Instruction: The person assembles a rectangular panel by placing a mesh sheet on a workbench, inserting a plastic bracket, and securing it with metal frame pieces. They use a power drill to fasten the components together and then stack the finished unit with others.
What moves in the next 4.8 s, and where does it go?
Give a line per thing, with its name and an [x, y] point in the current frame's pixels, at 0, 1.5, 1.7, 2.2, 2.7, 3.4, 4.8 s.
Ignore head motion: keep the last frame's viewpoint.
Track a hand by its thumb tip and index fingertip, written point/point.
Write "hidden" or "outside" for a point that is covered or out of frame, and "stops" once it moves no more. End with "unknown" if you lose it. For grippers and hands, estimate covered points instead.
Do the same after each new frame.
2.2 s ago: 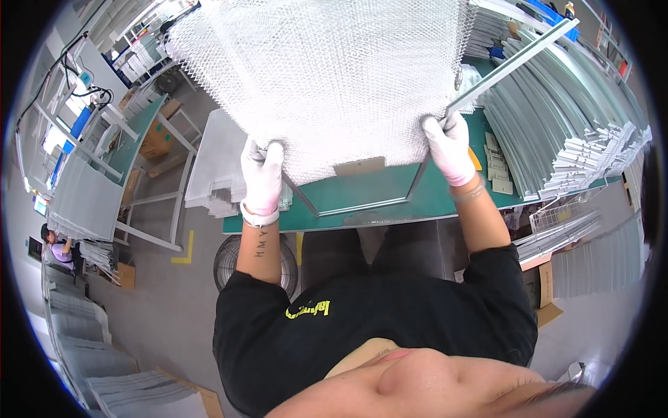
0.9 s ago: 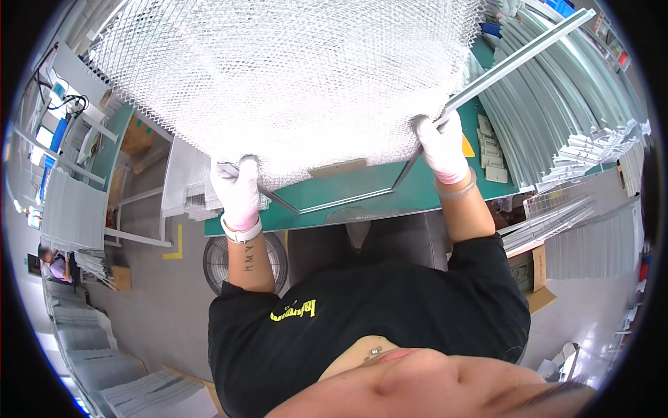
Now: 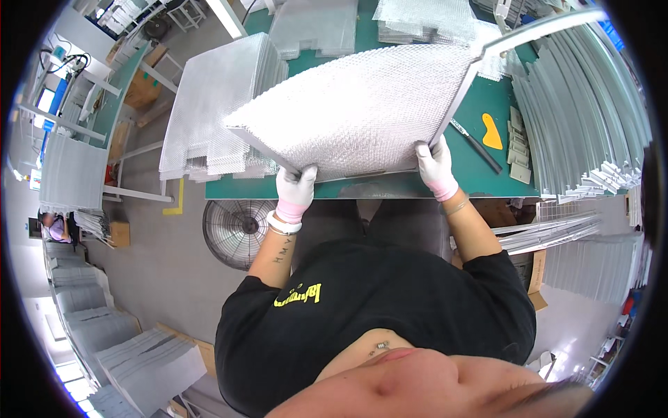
metal mesh panel with aluminium frame: [360, 117] [386, 247] [385, 250] [387, 165] [386, 137] [375, 248] [388, 174]
left hand: [313, 165]/[305, 148] [365, 209]/[370, 175] [390, 197]/[394, 167] [255, 197]/[283, 177] [293, 162]/[286, 143] [315, 185]/[337, 176] [253, 196]/[260, 180]
right hand: [416, 142]/[417, 122] [462, 284]/[469, 271] [460, 285]/[469, 272] [493, 156]/[482, 140] [495, 149]/[484, 129] [457, 284]/[470, 267] [450, 178]/[463, 156]

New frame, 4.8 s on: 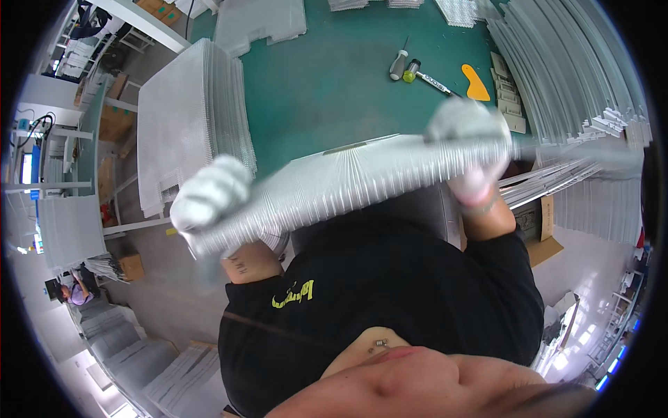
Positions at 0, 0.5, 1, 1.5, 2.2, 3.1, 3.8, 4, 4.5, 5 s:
metal mesh panel with aluminium frame: [355, 176] [316, 87] [317, 96] [322, 130] [326, 91] [321, 114] [307, 123] [303, 125] [292, 121] [287, 114]
left hand: [216, 240]/[221, 217] [223, 92]/[197, 80] [226, 125]/[211, 113] [235, 165]/[225, 156] [230, 118]/[209, 106] [237, 152]/[222, 141] [222, 122]/[217, 104] [223, 118]/[205, 99] [215, 97]/[175, 102] [197, 102]/[180, 91]
right hand: [434, 156]/[444, 128] [384, 134]/[392, 107] [421, 33]/[429, 34] [418, 110]/[419, 88] [387, 133]/[390, 115] [426, 50]/outside [395, 63]/[315, 36] [363, 75]/[289, 60] [329, 65]/[255, 58] [322, 54]/[250, 53]

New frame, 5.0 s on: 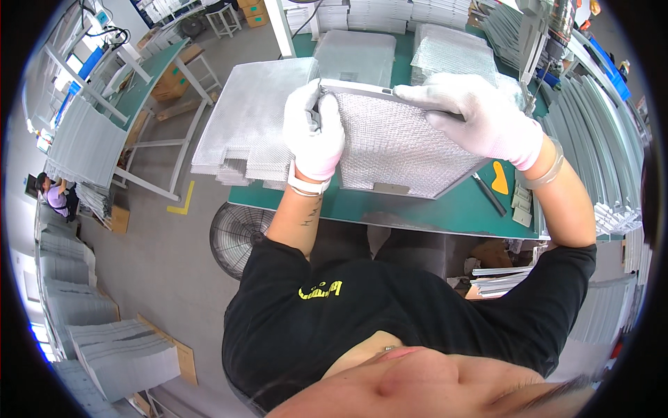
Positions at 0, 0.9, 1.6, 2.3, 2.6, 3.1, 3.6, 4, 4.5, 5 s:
metal mesh panel with aluminium frame: [395, 141] [400, 149] [405, 142] [403, 146] [399, 140] [403, 138] [379, 108] [410, 130] stops
yellow plastic scraper: [500, 179] [500, 179] [500, 179] [506, 184] [430, 215] [377, 187] [453, 167] [517, 151] stops
mallet with black handle and yellow-green tip: [485, 190] [485, 190] [485, 190] [485, 190] [485, 190] [485, 190] [485, 190] [513, 177] [600, 168] [557, 176]
left hand: [322, 99]/[317, 83] [327, 98]/[322, 82] [320, 106]/[312, 85] [320, 112]/[310, 93] [320, 101]/[314, 80] [329, 97]/[321, 75] [489, 151]/[521, 141] [488, 168]/[490, 146] [497, 156]/[490, 147] [493, 155]/[487, 145]
right hand: [437, 115]/[402, 91] [372, 112]/[370, 94] [533, 104]/[530, 95] [505, 174]/[511, 166] [434, 223]/[435, 211] [380, 194]/[381, 189] [499, 177]/[512, 167] [514, 208]/[517, 188] [592, 227]/[607, 195] [555, 226]/[561, 196]

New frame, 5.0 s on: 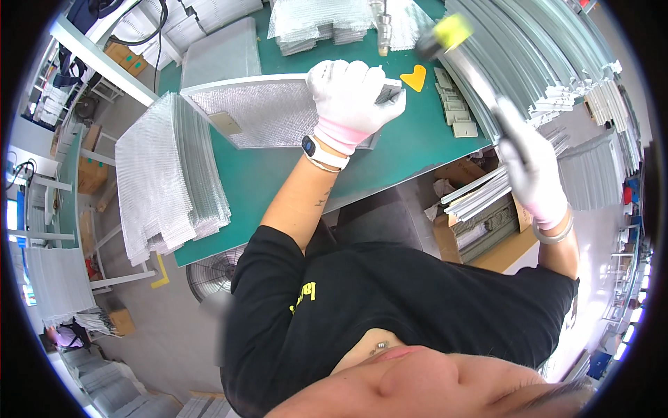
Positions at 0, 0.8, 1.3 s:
mallet with black handle and yellow-green tip: [480, 89] [418, 109] [407, 117]
power drill: [384, 26] [384, 26] [413, 39]
left hand: [393, 90]/[379, 84] [398, 103]/[384, 105] [393, 91]/[381, 87]
right hand: [505, 140]/[497, 104] [429, 104]/[421, 77] unknown

